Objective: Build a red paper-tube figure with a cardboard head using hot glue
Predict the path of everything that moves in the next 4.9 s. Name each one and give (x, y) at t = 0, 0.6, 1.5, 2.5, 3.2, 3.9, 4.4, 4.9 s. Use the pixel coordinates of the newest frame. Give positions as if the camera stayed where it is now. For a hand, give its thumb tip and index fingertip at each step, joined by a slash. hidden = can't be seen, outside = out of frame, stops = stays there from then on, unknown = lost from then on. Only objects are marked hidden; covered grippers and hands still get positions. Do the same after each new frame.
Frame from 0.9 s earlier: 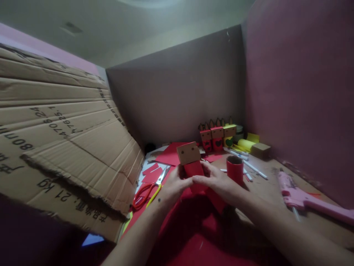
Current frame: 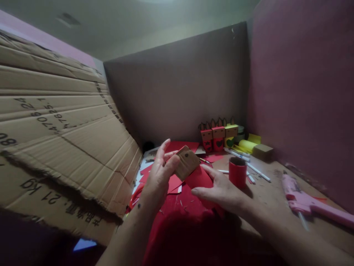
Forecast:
red tube figure with cardboard head: (194, 172) (194, 172) (192, 175) (192, 178) (193, 179) (197, 180) (200, 170) (206, 165)
red and yellow handled scissors: (136, 195) (136, 195) (136, 195) (136, 195) (136, 195) (136, 195) (157, 186) (150, 190)
left hand: (174, 154)/(169, 142) (178, 153)/(178, 144) (179, 151)/(183, 144) (181, 152)/(188, 153) (180, 153)/(188, 153) (162, 144)/(172, 140) (150, 197)/(153, 190) (138, 208)/(145, 185)
right hand: (191, 191)/(190, 173) (194, 196)/(194, 181) (192, 198)/(190, 181) (193, 201)/(189, 185) (192, 201)/(188, 182) (203, 192)/(198, 199) (200, 178)/(200, 184) (204, 173)/(206, 171)

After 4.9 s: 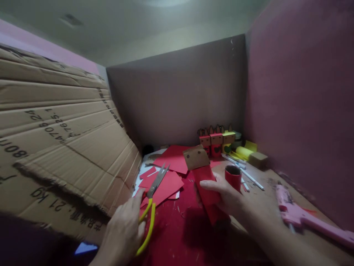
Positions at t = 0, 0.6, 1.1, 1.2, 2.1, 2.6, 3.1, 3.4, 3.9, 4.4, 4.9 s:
red tube figure with cardboard head: (203, 176) (204, 176) (203, 177) (203, 177) (204, 174) (201, 175) (197, 181) (199, 184) (199, 185) (197, 183) (199, 182)
red and yellow handled scissors: (150, 197) (164, 198) (162, 198) (163, 197) (147, 189) (162, 188) (157, 197) stops
left hand: (138, 213)/(145, 191) (151, 205)/(160, 185) (151, 203)/(159, 183) (152, 204)/(159, 184) (143, 201)/(146, 179) (164, 183)/(163, 182) (176, 157)/(181, 145) (189, 162)/(188, 152) (189, 165)/(188, 153) (190, 165)/(176, 146) (194, 168)/(182, 151)
right hand: (201, 184)/(203, 181) (199, 190)/(206, 181) (197, 190)/(208, 186) (198, 191)/(207, 187) (202, 186)/(200, 177) (198, 190)/(196, 179) (202, 187)/(197, 190) (203, 179)/(198, 193) (201, 180)/(197, 193) (199, 184)/(192, 187) (198, 183)/(192, 183)

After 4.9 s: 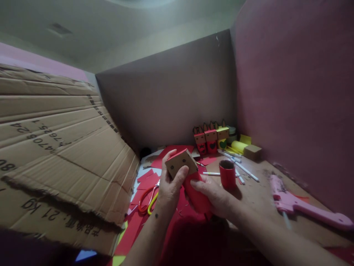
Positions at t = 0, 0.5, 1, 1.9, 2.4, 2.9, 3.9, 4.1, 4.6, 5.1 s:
red tube figure with cardboard head: (190, 180) (190, 180) (187, 177) (186, 178) (187, 178) (187, 177) (177, 182) (173, 178) (182, 173) (182, 173)
red paper-covered tube: (210, 212) (210, 212) (210, 212) (210, 212) (210, 212) (210, 212) (210, 212) (210, 212) (206, 204) (206, 199)
left hand: (185, 166)/(173, 151) (186, 167)/(175, 153) (191, 172)/(174, 153) (177, 170)/(173, 152) (179, 173)/(175, 157) (183, 175)/(177, 159) (161, 167)/(167, 162) (168, 172)/(161, 160) (185, 176)/(175, 155) (184, 179)/(170, 154)
right hand: (189, 181)/(185, 182) (186, 187)/(184, 184) (184, 203)/(184, 190) (183, 206)/(182, 187) (185, 205)/(187, 193) (186, 204)/(187, 191) (188, 178)/(185, 178) (195, 173)/(195, 171) (205, 199)/(201, 180) (205, 193)/(199, 175)

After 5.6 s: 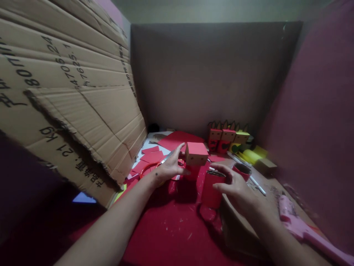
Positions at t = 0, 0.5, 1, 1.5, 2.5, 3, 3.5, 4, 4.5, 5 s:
red paper-covered tube: (241, 173) (241, 173) (241, 173) (241, 173) (245, 161) (248, 163) (248, 164) (248, 168) (243, 168) (246, 174)
left hand: (192, 173)/(185, 143) (190, 177)/(187, 147) (191, 178)/(192, 151) (194, 179)/(196, 154) (193, 182)/(196, 156) (183, 176)/(193, 159) (181, 174)/(189, 158) (174, 157)/(175, 146) (180, 165)/(181, 145) (194, 178)/(194, 160)
right hand: (214, 186)/(210, 167) (204, 191)/(207, 171) (205, 189)/(208, 172) (211, 190)/(210, 165) (253, 157)/(255, 150) (257, 155)/(253, 152) (258, 156)/(253, 147) (239, 167)/(246, 144) (246, 157)/(242, 149) (240, 170)/(236, 151)

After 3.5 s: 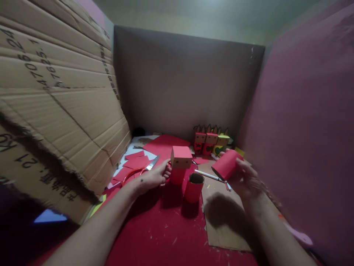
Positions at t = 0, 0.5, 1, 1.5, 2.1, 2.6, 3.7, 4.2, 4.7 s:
red and yellow handled scissors: (141, 172) (141, 172) (141, 172) (141, 172) (141, 172) (141, 172) (146, 176) (158, 191) (182, 220)
red paper-covered tube: (227, 166) (226, 168) (223, 169) (225, 174) (223, 172) (224, 173) (218, 198) (235, 204) (240, 209)
left hand: (166, 179)/(174, 163) (159, 162)/(160, 151) (165, 170)/(167, 149) (180, 182)/(180, 164) (182, 178)/(181, 166) (172, 183)/(180, 166) (140, 184)/(139, 177) unknown
right hand: (235, 158)/(231, 149) (219, 168)/(225, 148) (225, 159)/(222, 152) (220, 171)/(217, 153) (210, 179)/(213, 160) (211, 180)/(214, 164) (211, 218)/(202, 192) (233, 216)/(215, 193) (241, 230)/(218, 198)

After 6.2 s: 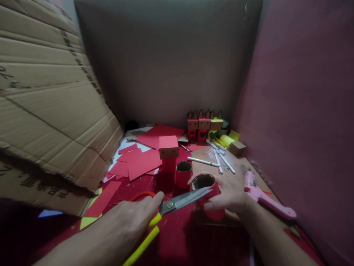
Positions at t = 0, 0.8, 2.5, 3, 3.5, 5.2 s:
red and yellow handled scissors: (164, 208) (163, 208) (160, 208) (161, 208) (158, 207) (156, 208)
red paper-covered tube: (209, 195) (202, 192) (199, 185) stops
left hand: (147, 221)/(163, 210) (149, 222)/(161, 203) (147, 220)/(159, 199) (150, 221)/(160, 199) (145, 220)/(155, 205) (141, 220)/(152, 205)
right hand: (206, 214)/(192, 187) (192, 203)/(187, 182) (191, 197)/(189, 183) (192, 195)/(191, 183) (195, 197)/(192, 181) (196, 198)/(188, 171)

